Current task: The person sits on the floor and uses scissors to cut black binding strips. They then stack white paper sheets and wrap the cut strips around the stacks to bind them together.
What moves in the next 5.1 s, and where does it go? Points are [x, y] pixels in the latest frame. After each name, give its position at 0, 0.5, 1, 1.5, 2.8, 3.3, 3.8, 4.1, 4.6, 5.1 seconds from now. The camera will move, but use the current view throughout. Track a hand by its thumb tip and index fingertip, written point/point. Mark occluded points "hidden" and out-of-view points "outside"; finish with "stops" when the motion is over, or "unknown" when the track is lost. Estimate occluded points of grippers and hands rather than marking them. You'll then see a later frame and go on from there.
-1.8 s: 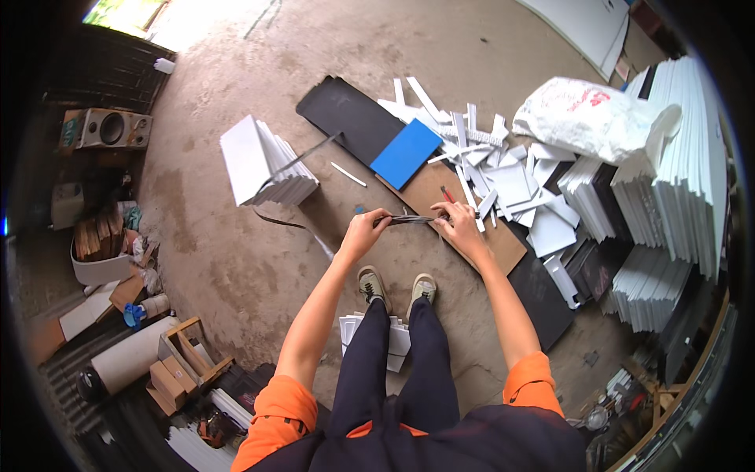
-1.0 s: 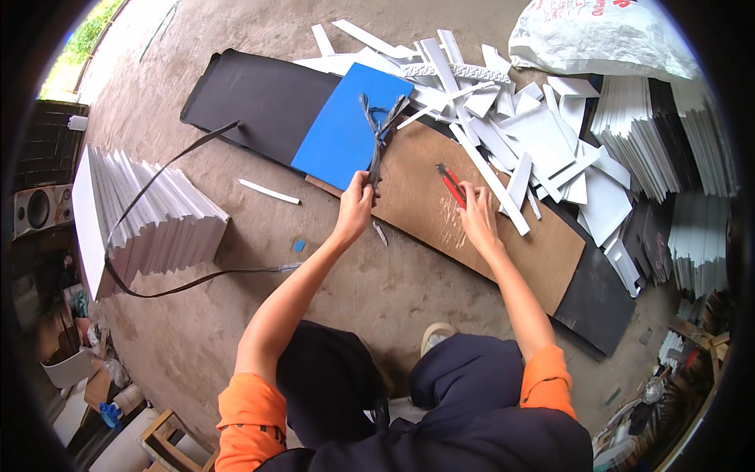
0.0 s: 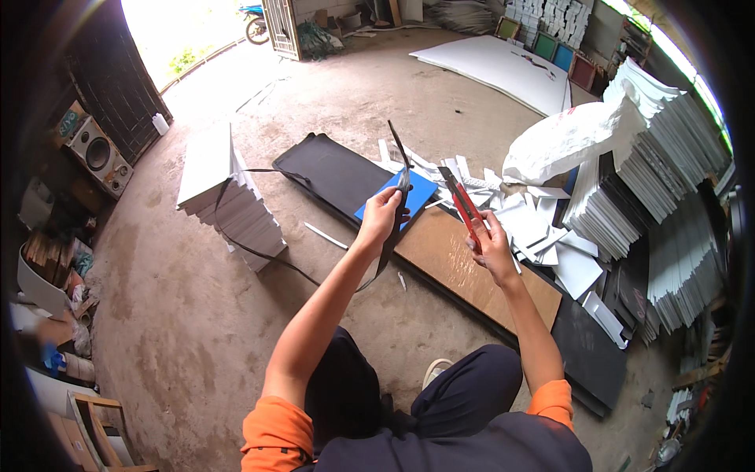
red utility knife: [462, 203] [459, 227] [452, 243] [444, 218] [420, 232] [430, 223] [419, 230] [461, 236] [455, 247] [457, 264]
long black binding strip: [238, 244] [240, 247] [238, 258] [240, 249] [242, 252] [229, 271] [262, 323] [261, 322] [265, 315] [279, 308]
knotted black strip end: [406, 163] [410, 166] [384, 177] [378, 184] [399, 192] [340, 276] [357, 291] [350, 285] [399, 272] [406, 288]
left hand: [400, 191]/[411, 190] [396, 195]/[395, 194] [379, 191]/[379, 192] [363, 187]/[365, 188] [380, 217]/[377, 174] [383, 205]/[391, 211] [389, 217]/[387, 223] [368, 211]/[366, 218] [394, 238]/[390, 231] [416, 259]/[412, 259]
right hand: [474, 217]/[470, 221] [462, 240]/[461, 221] [451, 244]/[445, 234] [450, 237]/[454, 226] [425, 246]/[440, 232] [437, 239]/[454, 232] [424, 242]/[445, 244] [463, 241]/[480, 246] [454, 245]/[450, 254] [460, 273]/[464, 270]

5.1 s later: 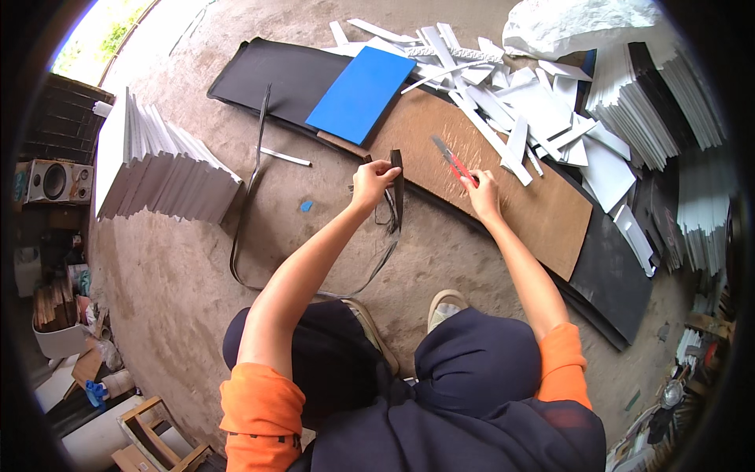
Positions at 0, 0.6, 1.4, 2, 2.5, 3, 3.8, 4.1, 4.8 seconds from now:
red utility knife: [458, 165] [470, 177] stops
long black binding strip: [238, 277] [224, 292] [204, 345] [207, 334] [203, 337] [202, 340] [240, 315] [234, 300] [246, 287]
knotted black strip end: [390, 209] [375, 200] stops
left hand: [398, 168]/[394, 169] [386, 169]/[377, 170] [306, 186]/[311, 176] [339, 170]/[339, 159] [334, 167]/[332, 158] [333, 165]/[323, 156] [275, 230]/[262, 224] [366, 223]/[362, 196] [375, 175]/[375, 173]
right hand: [462, 177]/[468, 172] [384, 153]/[392, 119] [335, 179]/[345, 105] [353, 166]/[354, 106] [344, 163]/[341, 99] [344, 160]/[355, 102] [433, 160]/[417, 130] [419, 139]/[422, 111] [384, 183]/[399, 156]

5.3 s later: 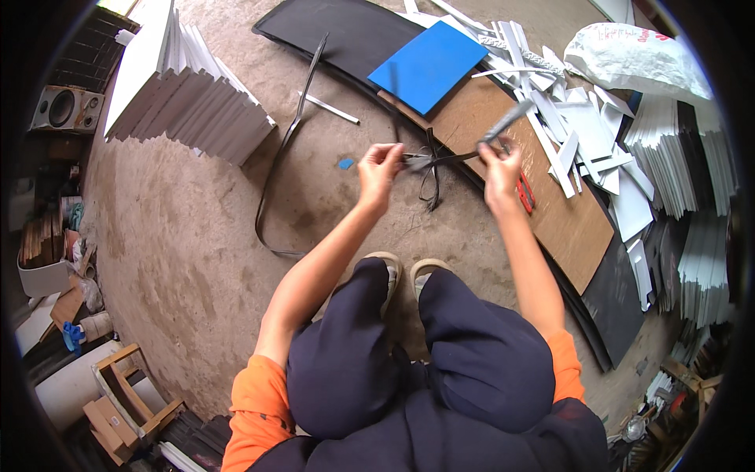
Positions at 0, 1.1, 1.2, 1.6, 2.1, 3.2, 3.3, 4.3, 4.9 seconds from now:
long black binding strip: [272, 250] [322, 249] [329, 251] [338, 255] [366, 224] [324, 207] [326, 207] [321, 217] [342, 213]
long black binding strip: hidden hidden hidden hidden hidden [545, 178] [545, 178] [523, 169] [520, 163]
left hand: [400, 147]/[399, 148] [324, 152]/[320, 154] [326, 152]/[305, 146] [411, 188]/[414, 182] [370, 152]/[366, 154] [424, 167]/[417, 155] [425, 170]/[418, 158] [420, 159]/[408, 149] [355, 164]/[353, 167]
right hand: [481, 145]/[501, 136] [496, 149]/[487, 146] [490, 148]/[479, 145] [493, 151]/[483, 150] [507, 157]/[497, 158] [440, 159]/[433, 150] [441, 159]/[434, 149] [452, 161]/[448, 141] [531, 169]/[530, 163]

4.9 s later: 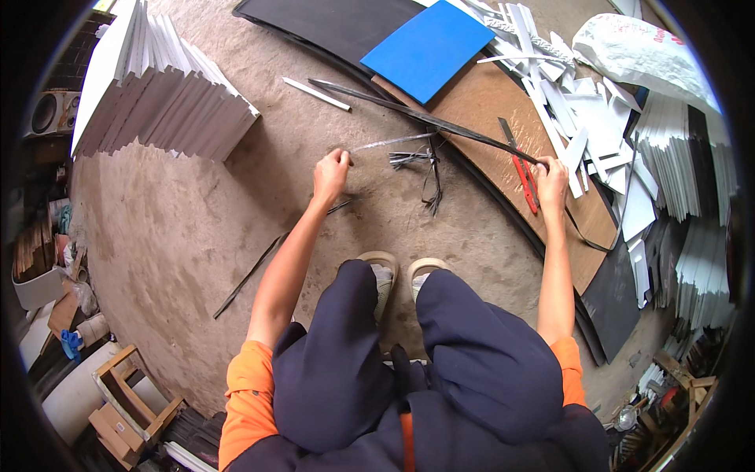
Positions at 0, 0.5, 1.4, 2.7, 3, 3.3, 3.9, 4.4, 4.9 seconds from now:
long black binding strip: [335, 208] [382, 214] [349, 191] [385, 208] [336, 209] [395, 203] [382, 199] [294, 252] [197, 162]
knotted black strip end: [428, 162] [428, 162] [428, 162] [424, 177] [416, 175] [476, 131] [508, 109] stops
long black binding strip: [525, 156] [524, 183] [553, 149] [522, 259] [518, 258] [504, 239] [508, 213] stops
left hand: [348, 155]/[346, 158] [444, 143]/[422, 136] [259, 149]/[267, 145] [392, 165]/[386, 156] [382, 180]/[363, 168] [386, 162]/[374, 148] [407, 135]/[414, 142] [246, 209]/[260, 217] [156, 202]/[159, 198]
right hand: [539, 166]/[538, 160] [454, 143]/[453, 125] [578, 165]/[578, 162] [426, 175]/[439, 155] [424, 178]/[438, 156] [481, 131]/[482, 124] [479, 121]/[462, 89] [326, 127]/[301, 117] [496, 100]/[491, 90]

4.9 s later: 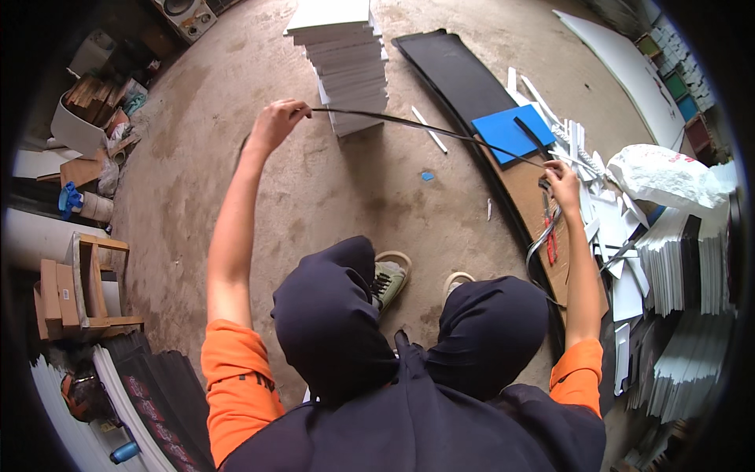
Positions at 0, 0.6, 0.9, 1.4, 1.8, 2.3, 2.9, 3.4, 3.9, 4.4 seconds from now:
long black binding strip: [354, 112] [381, 179] [394, 179] [407, 179] [369, 179] stops
bundle of white sheets: [329, 12] [329, 12] [329, 12] [329, 12] [329, 12] [329, 12] [337, 5] [336, 3] [406, 56] [433, 174]
left hand: [314, 111]/[314, 112] [361, 189]/[365, 182] [385, 188]/[387, 176] [395, 188]/[399, 175] [379, 160]/[380, 145] [287, 42]/[277, 39] [305, 29]/[299, 33] [306, 29]/[305, 36] [361, 112]/[360, 86] [403, 182]/[399, 156]
right hand: [550, 173]/[549, 166] [502, 227]/[506, 217] [489, 234]/[496, 212] [486, 245]/[494, 223] [486, 195]/[491, 175] [389, 24]/[401, 15] [376, 19]/[391, 12] [372, 20]/[391, 12] [429, 56]/[437, 52] [438, 201]/[450, 186]

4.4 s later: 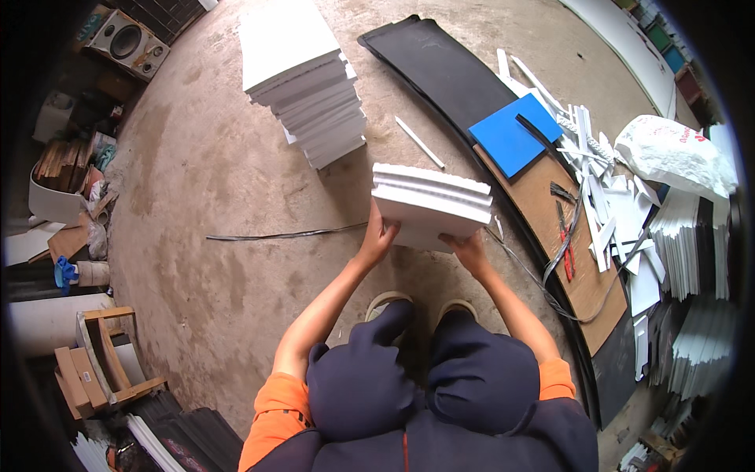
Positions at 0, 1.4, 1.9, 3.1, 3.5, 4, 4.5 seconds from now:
bundle of white sheets: [429, 209] [419, 248] stops
bundle of white sheets: [285, 40] [285, 40] [291, 34] [405, 131] [441, 177] [437, 158] [421, 195]
left hand: [396, 225]/[386, 192] [257, 104]/[248, 102] [253, 76]/[255, 72] [367, 169]/[350, 136] [409, 185]/[390, 149] [412, 159]/[395, 132] [404, 195]/[386, 176]
right hand: [440, 236]/[450, 215] [369, 60]/[381, 50] [325, 43]/[345, 28] [423, 144]/[436, 118] [446, 199]/[459, 170] [453, 165]/[466, 151] [432, 189]/[454, 189]

